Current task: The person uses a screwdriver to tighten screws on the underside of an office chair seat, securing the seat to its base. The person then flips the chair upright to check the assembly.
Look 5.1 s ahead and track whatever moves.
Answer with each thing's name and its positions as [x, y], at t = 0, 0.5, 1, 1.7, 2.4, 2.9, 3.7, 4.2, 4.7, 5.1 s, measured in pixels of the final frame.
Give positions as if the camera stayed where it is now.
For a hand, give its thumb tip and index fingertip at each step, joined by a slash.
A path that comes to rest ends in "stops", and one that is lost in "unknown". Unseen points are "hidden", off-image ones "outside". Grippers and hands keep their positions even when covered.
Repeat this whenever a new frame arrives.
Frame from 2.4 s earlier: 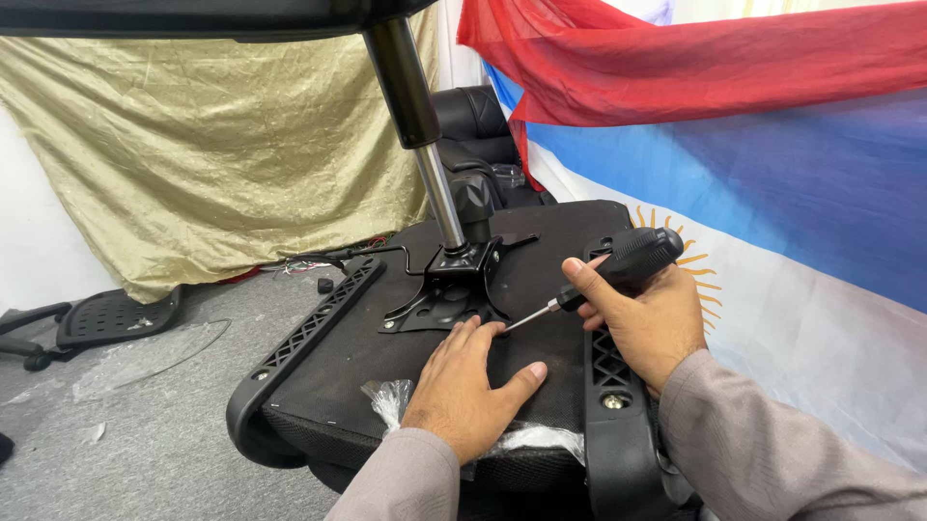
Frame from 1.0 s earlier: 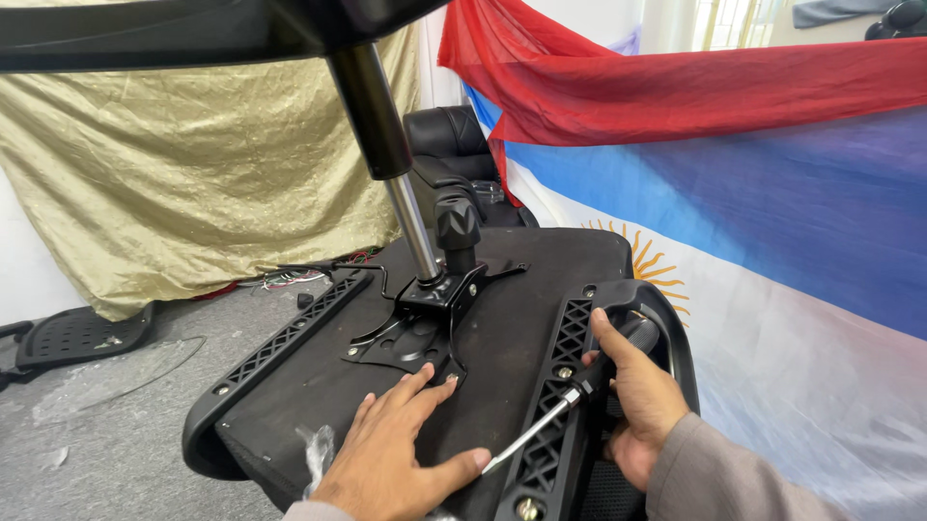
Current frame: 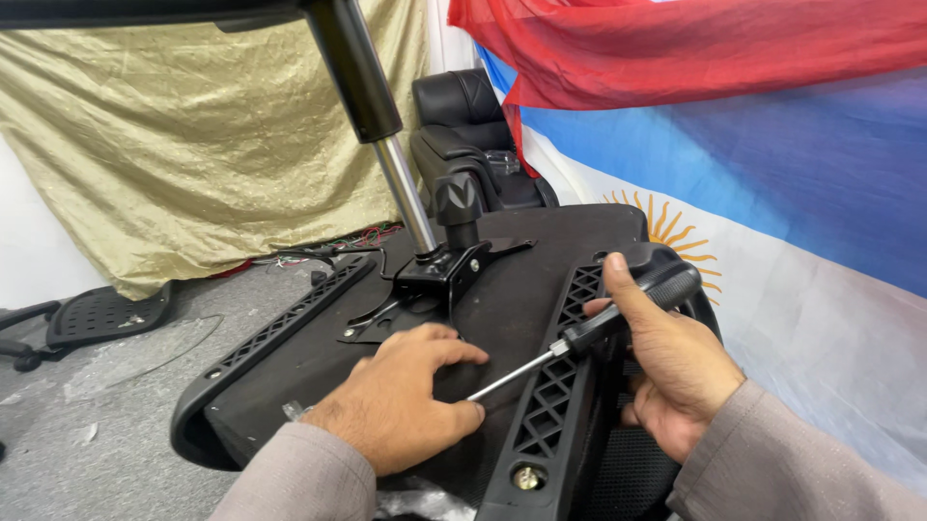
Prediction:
black-handled screwdriver: [591, 333] [573, 221] [587, 178] [588, 141] [545, 163] [546, 163] [537, 163] [537, 156] [544, 159] [545, 161]
left hand: [490, 412]/[487, 357] [536, 323]/[527, 319] [562, 291]/[550, 278] [575, 290]/[561, 258] [570, 221]/[563, 200] [574, 226]/[566, 207] [557, 159]/[555, 146] [548, 146]/[551, 132] [554, 153]/[559, 148] [574, 160]/[561, 147]
right hand: [616, 263]/[590, 312] [540, 248]/[540, 236] [573, 169]/[564, 188] [584, 141]/[569, 131] [552, 168]/[530, 147] [560, 161]/[530, 150] [558, 166]/[543, 166] [645, 258]/[626, 300] [609, 237]/[584, 262] [612, 241]/[589, 264]

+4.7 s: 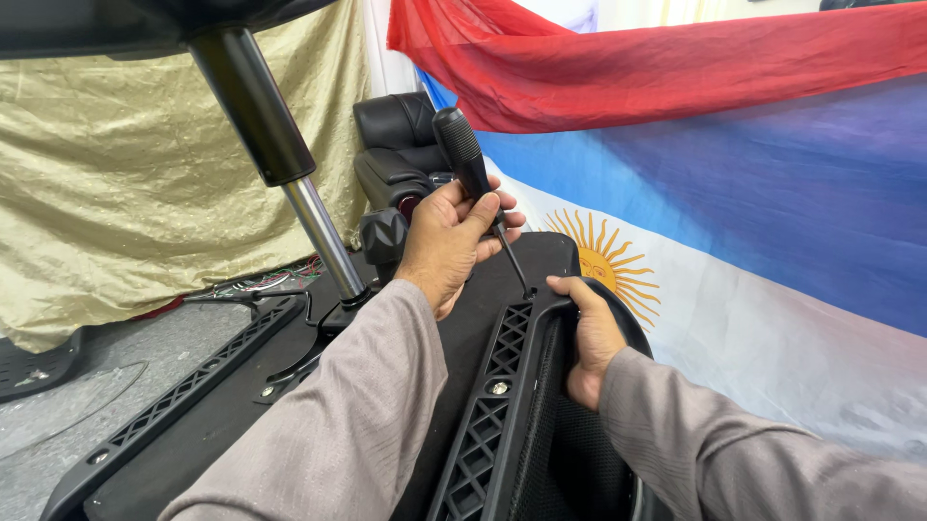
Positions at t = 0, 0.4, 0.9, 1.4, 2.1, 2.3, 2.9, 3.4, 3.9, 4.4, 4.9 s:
left hand: [493, 193]/[500, 186] [514, 199]/[502, 185] [501, 192]/[503, 184] [504, 199]/[509, 189] [493, 195]/[508, 187] [501, 198]/[513, 187] [491, 201]/[481, 171] [490, 204]/[485, 174] [481, 202]/[477, 173] [487, 203]/[487, 173] [489, 203]/[488, 173]

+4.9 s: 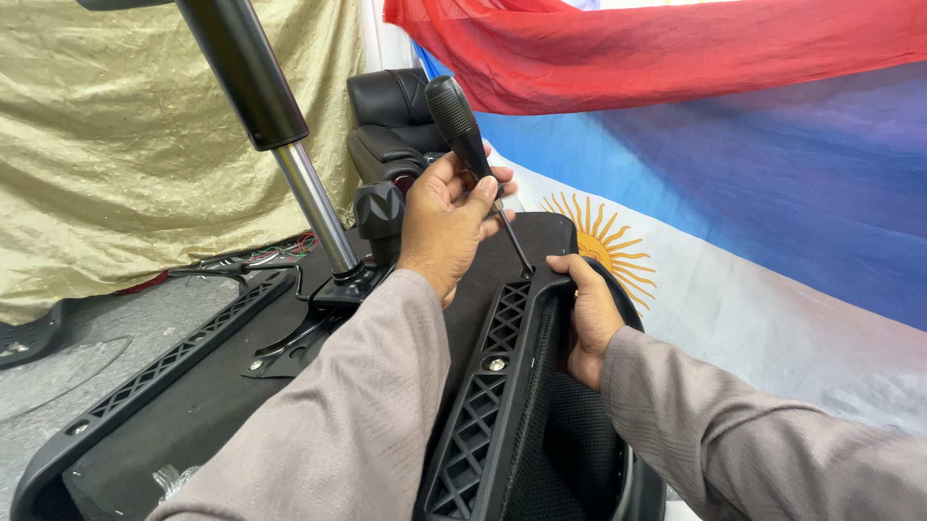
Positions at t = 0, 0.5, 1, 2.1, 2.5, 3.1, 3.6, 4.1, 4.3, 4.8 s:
black-handled screwdriver: [479, 171] [491, 169] [491, 167] [478, 172] [482, 170] [486, 177] [485, 176] [478, 179] [481, 178] [509, 165]
left hand: [492, 179]/[491, 148] [514, 179]/[505, 157] [505, 184]/[508, 148] [495, 185]/[499, 162] [498, 182]/[506, 160] [516, 185]/[509, 176] [513, 185]/[506, 176] [497, 192]/[497, 188] [510, 206]/[502, 196] [547, 302]/[527, 267]
right hand: [553, 255]/[533, 291] [554, 255]/[531, 287] [554, 253]/[528, 291] [554, 254]/[529, 297] [553, 255]/[528, 297] [550, 258]/[527, 295] [537, 291]/[583, 347] [450, 178]/[455, 165] [452, 172]/[457, 172] [479, 151]/[492, 167]

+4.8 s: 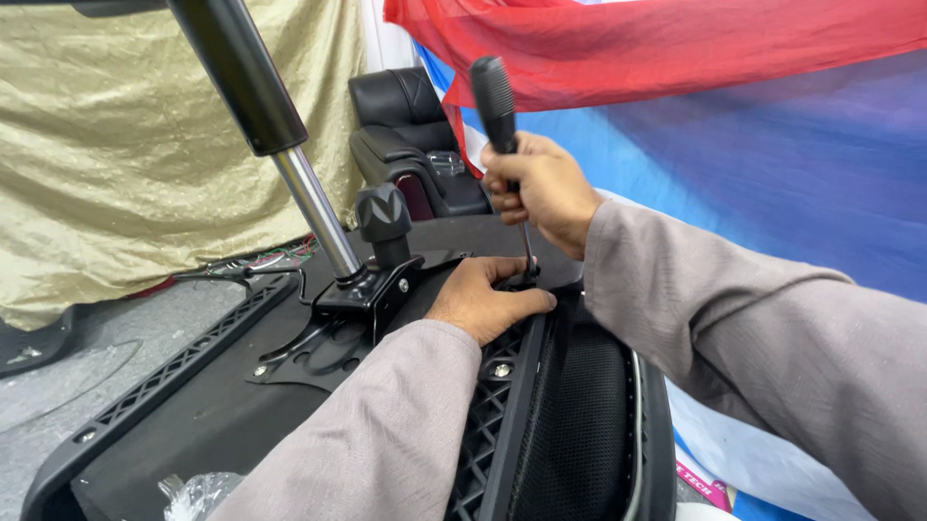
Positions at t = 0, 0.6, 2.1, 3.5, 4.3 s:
black-handled screwdriver: [510, 165] [487, 177] [496, 171] [506, 169] [508, 167]
left hand: [550, 302]/[529, 268] [551, 304]/[519, 277] [533, 252]/[533, 247] [533, 258]/[538, 260] [530, 262]/[529, 260]
right hand: [479, 151]/[493, 167] [436, 150]/[467, 185] [450, 150]/[487, 175] [468, 161]/[520, 176] [445, 129]/[505, 154]

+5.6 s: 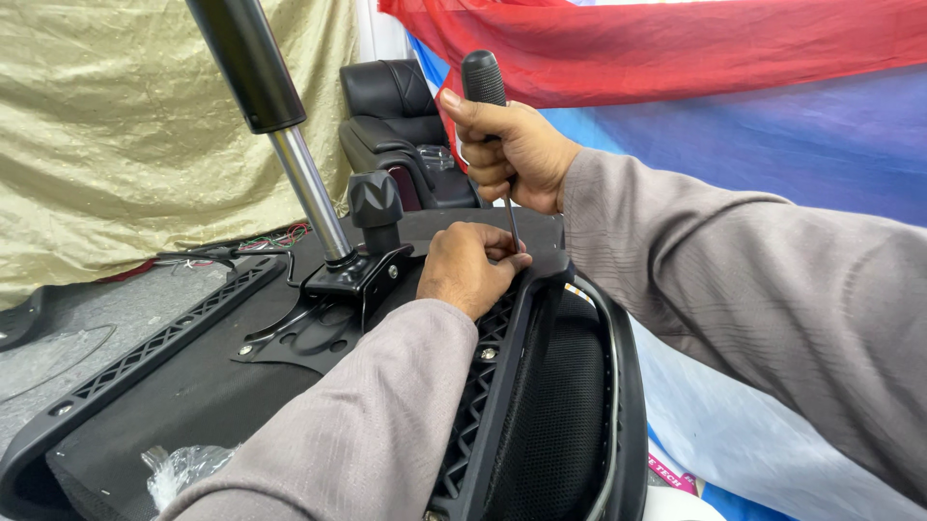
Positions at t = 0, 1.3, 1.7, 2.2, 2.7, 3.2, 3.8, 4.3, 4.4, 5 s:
left hand: [528, 262]/[519, 254] [530, 259]/[519, 249] [515, 265]/[508, 241] [510, 267]/[512, 265] [520, 254]/[513, 249] [531, 246]/[516, 250] [530, 229]/[533, 231] [520, 233]/[520, 233] [521, 234]/[519, 234] [521, 236]/[520, 246]
right hand: [451, 92]/[498, 132] [451, 131]/[466, 162] [502, 141]/[493, 137] [500, 147]/[495, 140] [494, 155]/[493, 155] [435, 132]/[468, 151] [452, 118]/[506, 146] [447, 118]/[465, 154] [455, 114]/[475, 162] [437, 125]/[457, 155]

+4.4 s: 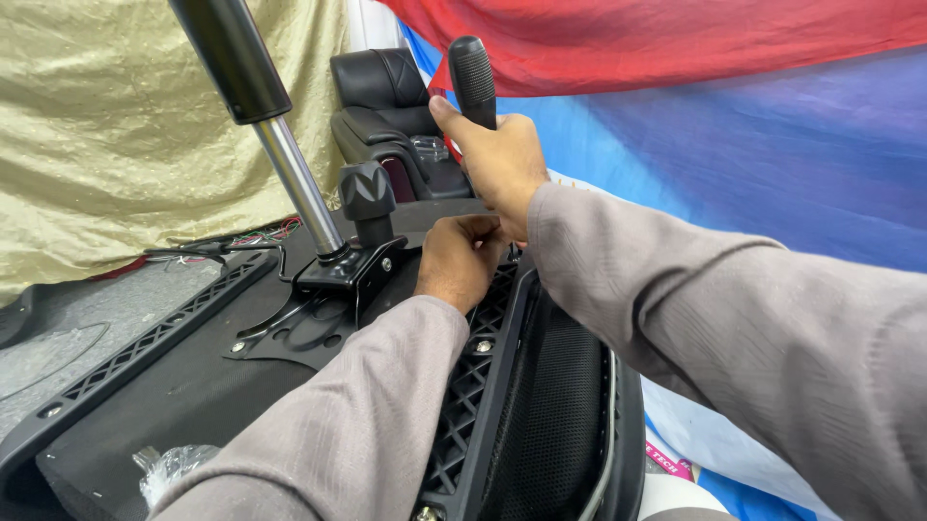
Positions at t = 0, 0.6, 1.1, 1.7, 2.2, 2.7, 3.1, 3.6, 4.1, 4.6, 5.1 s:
black-handled screwdriver: [488, 145] [475, 150] [479, 153] [484, 150] [471, 158] [486, 150] [488, 147] [492, 151] [495, 147] [498, 146] [466, 160]
left hand: [511, 229]/[509, 228] [511, 230]/[510, 240] [515, 236]/[513, 246] [520, 241]/[508, 240] [520, 243]/[504, 244] [518, 253]/[504, 249] [517, 251]/[506, 252] [512, 260]/[503, 261] [520, 253]/[506, 257] stops
right hand: [442, 108]/[464, 157] [424, 120]/[445, 149] [430, 115]/[485, 145] [431, 102]/[493, 137] [411, 137]/[447, 173] [434, 125]/[466, 161] [445, 126]/[471, 168] [456, 143]/[473, 185] [460, 139]/[475, 182] [463, 135]/[483, 185] [455, 136]/[449, 135]

